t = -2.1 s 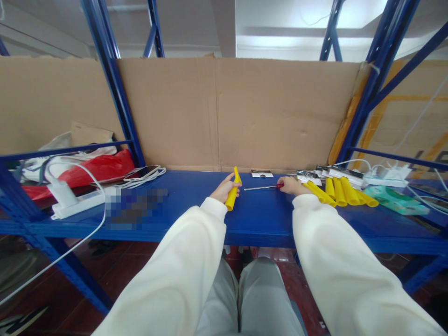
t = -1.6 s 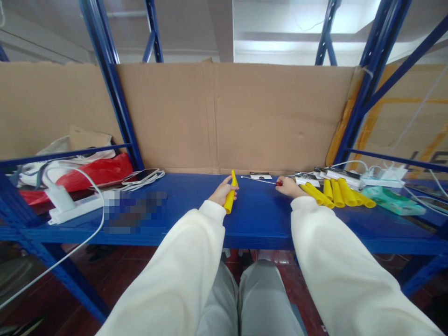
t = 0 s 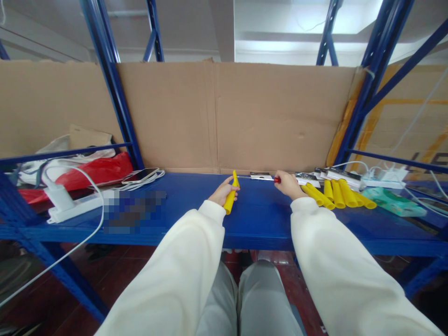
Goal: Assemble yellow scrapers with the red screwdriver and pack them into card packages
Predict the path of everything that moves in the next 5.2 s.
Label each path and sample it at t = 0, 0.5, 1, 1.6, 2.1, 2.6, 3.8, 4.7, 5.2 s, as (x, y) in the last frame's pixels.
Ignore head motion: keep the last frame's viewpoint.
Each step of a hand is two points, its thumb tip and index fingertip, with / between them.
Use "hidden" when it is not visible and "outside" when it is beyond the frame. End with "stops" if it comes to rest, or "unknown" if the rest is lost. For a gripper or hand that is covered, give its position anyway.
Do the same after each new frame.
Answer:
right hand: (277, 182)/(273, 181) (273, 180)/(271, 177) (270, 182)/(269, 181) stops

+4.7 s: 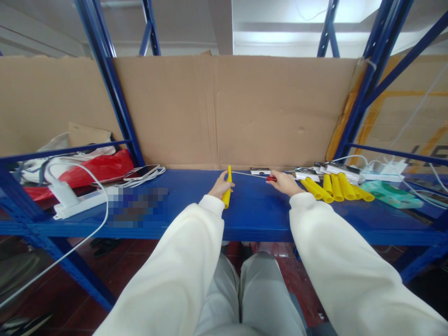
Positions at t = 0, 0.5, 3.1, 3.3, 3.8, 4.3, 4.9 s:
red-handled screwdriver: (259, 175) (259, 176) (267, 184) stops
left hand: (234, 185)/(229, 171) (234, 185)/(228, 171) (222, 178)/(223, 170) (223, 178)/(224, 170) (226, 179)/(229, 171) (228, 178)/(231, 174) (236, 184)/(229, 182)

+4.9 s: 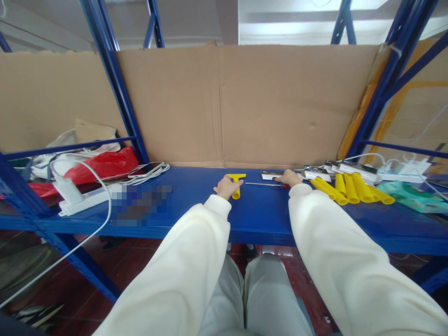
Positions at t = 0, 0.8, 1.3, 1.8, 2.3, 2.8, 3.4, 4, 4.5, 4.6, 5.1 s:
yellow T-shaped scraper: (236, 185) (226, 173) (225, 171) (232, 168) (242, 176) (242, 176) (254, 181) (253, 182) (256, 182) (256, 183) (253, 189)
black and white card package: (272, 175) (258, 164) (247, 173) (241, 175) (244, 171) stops
left hand: (242, 183)/(234, 181) (228, 169)/(231, 174) (232, 167)/(231, 171) (235, 165)/(240, 165) (244, 164)/(247, 165) (232, 162)/(234, 164) (237, 163)/(242, 167) (224, 161)/(231, 160) (242, 171)/(231, 159) (242, 174)/(229, 159) (244, 174)/(233, 159)
right hand: (271, 180)/(282, 176) (261, 167)/(266, 168) (253, 173)/(257, 175) (247, 175)/(250, 177) (250, 171)/(255, 173) (250, 171)/(254, 173) (257, 167)/(257, 170) stops

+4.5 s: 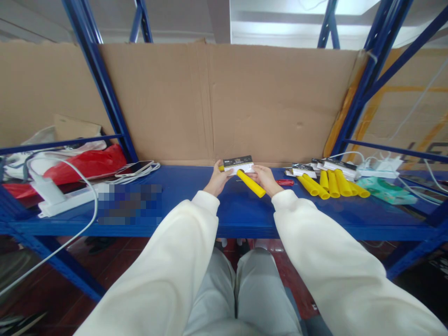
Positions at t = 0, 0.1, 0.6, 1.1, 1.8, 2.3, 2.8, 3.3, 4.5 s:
yellow T-shaped scraper: (246, 179) (246, 181) (244, 187) (245, 188) (250, 195) (278, 178) (320, 186) hidden hidden
black and white card package: (238, 165) (238, 166) (238, 168) (236, 168) (235, 173) (272, 152) (307, 169) hidden hidden
left hand: (232, 169)/(222, 157) (233, 172)/(221, 158) (235, 172)/(224, 158) (234, 172)/(229, 164) (232, 173)/(227, 164) (234, 170)/(226, 164) (234, 173)/(234, 170) (233, 176)/(236, 174) (187, 174)/(180, 164)
right hand: (251, 167)/(249, 166) (251, 167)/(249, 166) (249, 167)/(249, 167) (249, 167)/(249, 165) (240, 184)/(234, 181) (269, 169)/(264, 164) (309, 176)/(308, 174) (303, 169)/(302, 167) (290, 172)/(286, 170)

